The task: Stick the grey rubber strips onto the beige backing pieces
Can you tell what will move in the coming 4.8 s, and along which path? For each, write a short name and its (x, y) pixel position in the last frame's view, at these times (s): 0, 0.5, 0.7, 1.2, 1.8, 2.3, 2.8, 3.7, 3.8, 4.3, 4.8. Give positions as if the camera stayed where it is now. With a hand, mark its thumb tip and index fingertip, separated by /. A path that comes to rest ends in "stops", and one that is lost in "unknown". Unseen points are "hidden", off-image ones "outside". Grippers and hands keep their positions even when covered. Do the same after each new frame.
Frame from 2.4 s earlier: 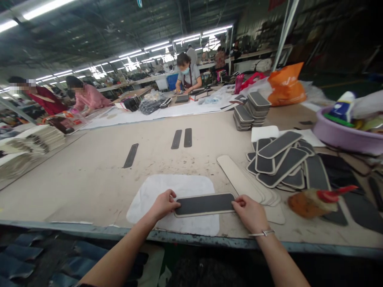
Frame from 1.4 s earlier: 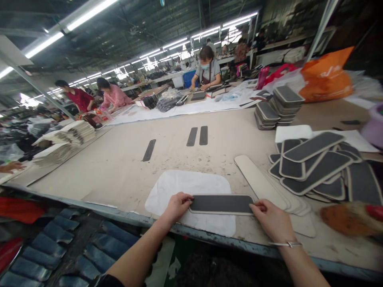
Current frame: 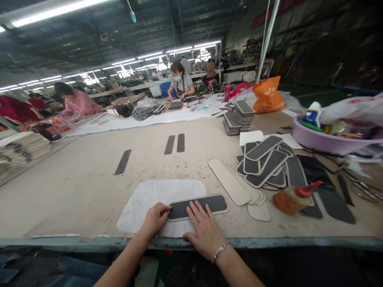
grey rubber strip on beige backing: (198, 207) (197, 208) (197, 208) (197, 208) (198, 210) (214, 219) (232, 224) (234, 217) (232, 217) (216, 214) (206, 213)
left hand: (168, 211)/(172, 209) (163, 208)/(166, 203) (189, 218)/(188, 202) (184, 230)/(179, 208) (176, 217)/(174, 207) (189, 221)/(184, 221) (201, 221)/(201, 214) (207, 223)/(203, 213) (206, 224)/(202, 211) (189, 216)/(188, 208) (210, 227)/(213, 223)
right hand: (185, 232)/(188, 206) (214, 215)/(220, 197) (214, 216)/(220, 198) (214, 216)/(220, 198) (219, 212)/(223, 197) (243, 203)/(238, 206) (264, 205)/(257, 208) (263, 210)/(264, 211) (262, 211)/(263, 211) (244, 218)/(242, 217) (222, 226)/(218, 219)

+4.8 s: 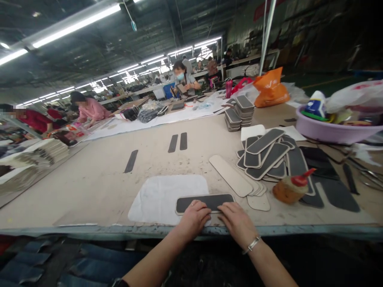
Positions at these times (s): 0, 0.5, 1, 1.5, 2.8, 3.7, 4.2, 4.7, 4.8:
left hand: (210, 216)/(212, 212) (210, 212)/(211, 214) (209, 211)/(211, 215) (193, 214)/(195, 209) (189, 212)/(191, 211) (188, 213)/(191, 212) (189, 213)/(191, 213) (184, 209)/(191, 200) (187, 210)/(192, 198)
right hand: (221, 215)/(217, 209) (221, 211)/(220, 208) (220, 210)/(220, 209) (220, 212)/(220, 209) (221, 210)/(223, 206) (201, 216)/(204, 197) (212, 212)/(222, 195) (233, 215)/(233, 199) (237, 216)/(234, 201)

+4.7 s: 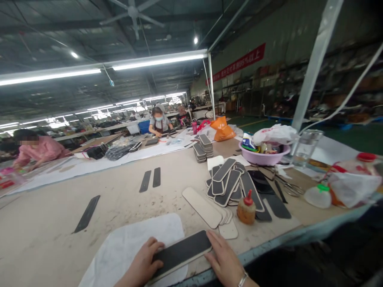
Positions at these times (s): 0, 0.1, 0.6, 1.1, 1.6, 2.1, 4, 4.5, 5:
grey rubber strip on beige backing: (181, 254) (182, 252) (174, 215) (212, 179) stops
beige backing piece: (202, 206) (202, 206) (202, 206) (206, 210) (198, 208) (189, 204) (164, 249) stops
grey rubber strip: (157, 177) (157, 177) (157, 177) (157, 177) (157, 177) (157, 177) (158, 178) (172, 233) (174, 256)
left hand: (157, 264)/(165, 249) (160, 264)/(166, 245) (179, 211)/(170, 220) (217, 194)/(200, 187) (204, 206)/(189, 192) (192, 197)/(189, 196) (160, 184)/(159, 185) (140, 230)/(138, 237) (130, 265)/(128, 271)
right hand: (209, 253)/(207, 233) (212, 253)/(209, 236) (215, 256)/(208, 257) (215, 262)/(208, 261) (216, 263)/(208, 262) (210, 258)/(203, 257) unknown

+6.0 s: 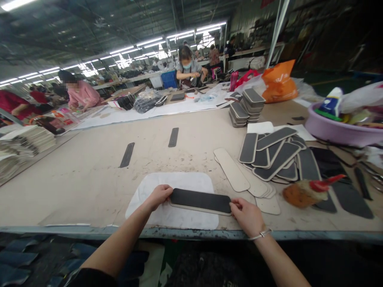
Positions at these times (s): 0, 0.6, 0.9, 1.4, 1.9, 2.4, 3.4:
right hand: (231, 203)/(229, 203) (230, 205)/(231, 198) stops

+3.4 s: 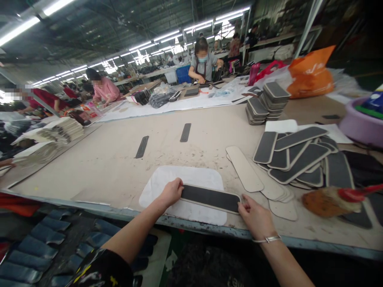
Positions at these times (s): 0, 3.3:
grey rubber strip: (210, 199) (200, 195)
left hand: (181, 188)/(182, 186) (190, 203)/(187, 184)
right hand: (240, 203)/(240, 196) (195, 219)/(199, 195)

